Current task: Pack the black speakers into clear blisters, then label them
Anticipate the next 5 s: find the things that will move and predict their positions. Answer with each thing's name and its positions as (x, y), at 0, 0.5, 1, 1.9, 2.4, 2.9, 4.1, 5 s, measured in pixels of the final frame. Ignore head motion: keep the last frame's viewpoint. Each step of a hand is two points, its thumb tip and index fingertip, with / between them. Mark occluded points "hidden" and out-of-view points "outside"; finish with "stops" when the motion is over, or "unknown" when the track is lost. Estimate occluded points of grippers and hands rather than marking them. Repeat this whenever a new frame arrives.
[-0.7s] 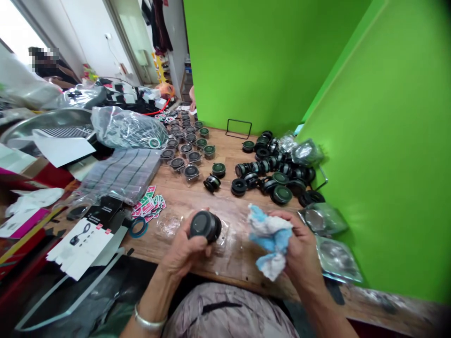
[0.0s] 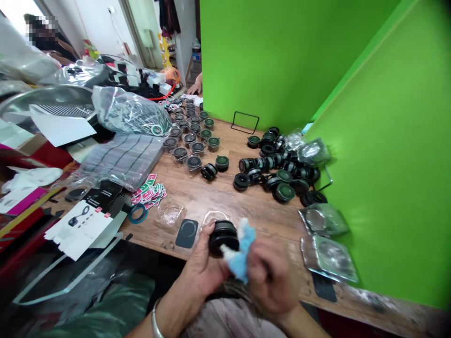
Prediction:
black round speaker: (223, 238) (211, 221) (198, 190) stops
black round speaker: (209, 172) (209, 172) (209, 172) (223, 184) (230, 191) hidden (176, 220) (176, 220)
black round speaker: (241, 181) (241, 181) (241, 181) (241, 181) (241, 181) (241, 181) (238, 203) (237, 236)
blue and white cloth: (241, 252) (256, 237) (255, 236) (257, 236) (258, 235) (237, 226) (257, 228) (279, 225)
clear plastic blister: (213, 222) (212, 225) (198, 192) stops
left hand: (217, 227)/(237, 237) (218, 225)/(208, 205) (189, 209)/(180, 199) (219, 171)/(220, 170) (240, 190)/(235, 172) unknown
right hand: (248, 252)/(241, 252) (252, 234)/(250, 234) (250, 233)/(249, 234) (252, 232)/(249, 234) (257, 229)/(252, 230) (242, 232)/(236, 221) (267, 218)/(261, 218) (228, 246)/(233, 220)

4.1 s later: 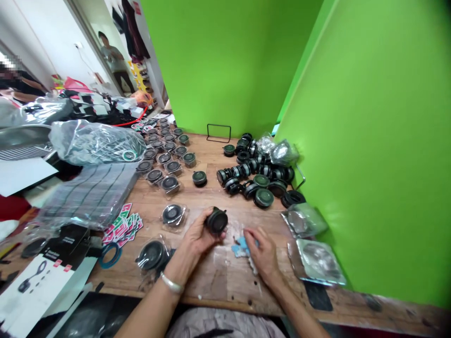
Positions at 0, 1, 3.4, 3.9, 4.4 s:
black round speaker: (217, 222) (216, 262) (236, 260) (240, 262) (241, 260)
blue and white cloth: (242, 244) (262, 236) stops
left hand: (219, 209)/(222, 213) (205, 251)/(214, 247) unknown
right hand: (248, 232)/(243, 232) (207, 276)/(207, 246) (232, 264)/(230, 243) (235, 273)/(237, 246) (301, 270)/(301, 254)

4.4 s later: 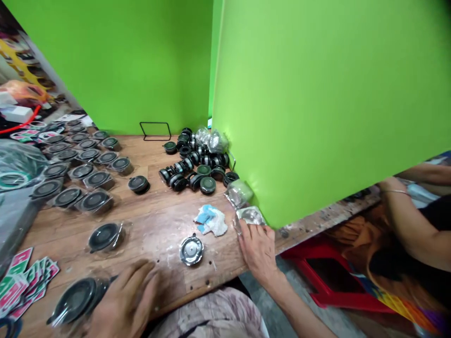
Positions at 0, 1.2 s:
stack of clear blisters: (250, 219) (153, 282)
right hand: (238, 234)/(237, 221) (138, 285)/(132, 290)

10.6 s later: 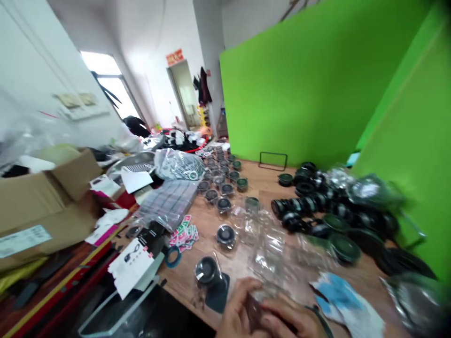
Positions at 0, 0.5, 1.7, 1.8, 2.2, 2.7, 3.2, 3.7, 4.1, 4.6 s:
black round speaker: (313, 326) (313, 326) (313, 326) (313, 326) (309, 328) (267, 314) (247, 267) stops
dark green-topped speaker: (345, 249) (345, 249) (345, 249) (345, 249) (345, 249) (345, 249) (345, 249) (345, 249) (340, 249) (295, 314)
blue and white cloth: (345, 302) (345, 302) (331, 291) (332, 290) (360, 308) (360, 308) (360, 308) (343, 296) (350, 307) (350, 307)
stack of clear blisters: (259, 308) (256, 308) (259, 238) stops
clear plastic blister: hidden hidden (257, 295) (259, 291) (262, 293) (265, 311) (246, 268) stops
clear plastic blister: (314, 252) (314, 252) (314, 252) (314, 252) (314, 252) (314, 252) (293, 253) (303, 320) (303, 317) (296, 319)
left hand: (271, 334)/(260, 286) (257, 303)/(251, 278) (259, 320)/(262, 289) (261, 312)/(261, 282) (266, 315)/(256, 272) (268, 325)/(263, 280) (253, 291)/(252, 268) (290, 336)/(300, 314) (290, 334)/(291, 293) (293, 335)/(282, 284)

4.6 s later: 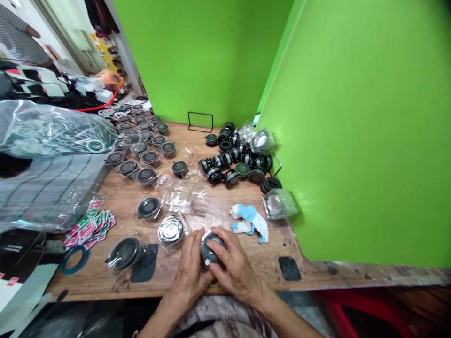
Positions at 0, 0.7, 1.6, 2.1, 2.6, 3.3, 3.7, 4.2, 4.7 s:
black round speaker: (149, 207) (149, 207) (149, 207) (149, 207) (149, 207) (149, 207) (149, 207) (149, 207) (142, 197)
black round speaker: (125, 253) (125, 253) (125, 253) (125, 253) (125, 253) (125, 253) (125, 253) (127, 231) (118, 224)
black round speaker: (171, 230) (171, 230) (171, 230) (171, 230) (171, 230) (171, 230) (171, 230) (172, 226) (164, 213)
dark green-topped speaker: (211, 248) (221, 254) (204, 131) (177, 130) stops
clear plastic blister: (149, 209) (149, 209) (149, 209) (149, 209) (149, 209) (149, 209) (149, 209) (149, 209) (143, 199)
clear plastic blister: (125, 256) (125, 256) (125, 256) (125, 256) (125, 256) (125, 256) (125, 256) (121, 236) (116, 226)
stack of clear blisters: (186, 198) (186, 198) (186, 198) (186, 198) (186, 198) (186, 198) (186, 198) (184, 200) (213, 202)
clear plastic blister: (172, 231) (172, 231) (172, 231) (172, 231) (172, 231) (172, 231) (172, 231) (173, 226) (165, 214)
clear plastic blister: (211, 252) (220, 257) (203, 132) (177, 132) stops
clear plastic blister: (187, 154) (187, 154) (187, 154) (187, 154) (192, 154) (211, 252) (206, 252) (197, 261) (197, 261)
left hand: (213, 260)/(204, 230) (216, 275)/(212, 236) unknown
right hand: (218, 260)/(208, 243) (226, 260)/(223, 237) (198, 133)/(203, 125) (177, 136)/(184, 130) (190, 148)/(195, 150) (220, 237)/(214, 239) (218, 237)/(216, 240) (178, 214)/(170, 185) (210, 209)/(207, 197)

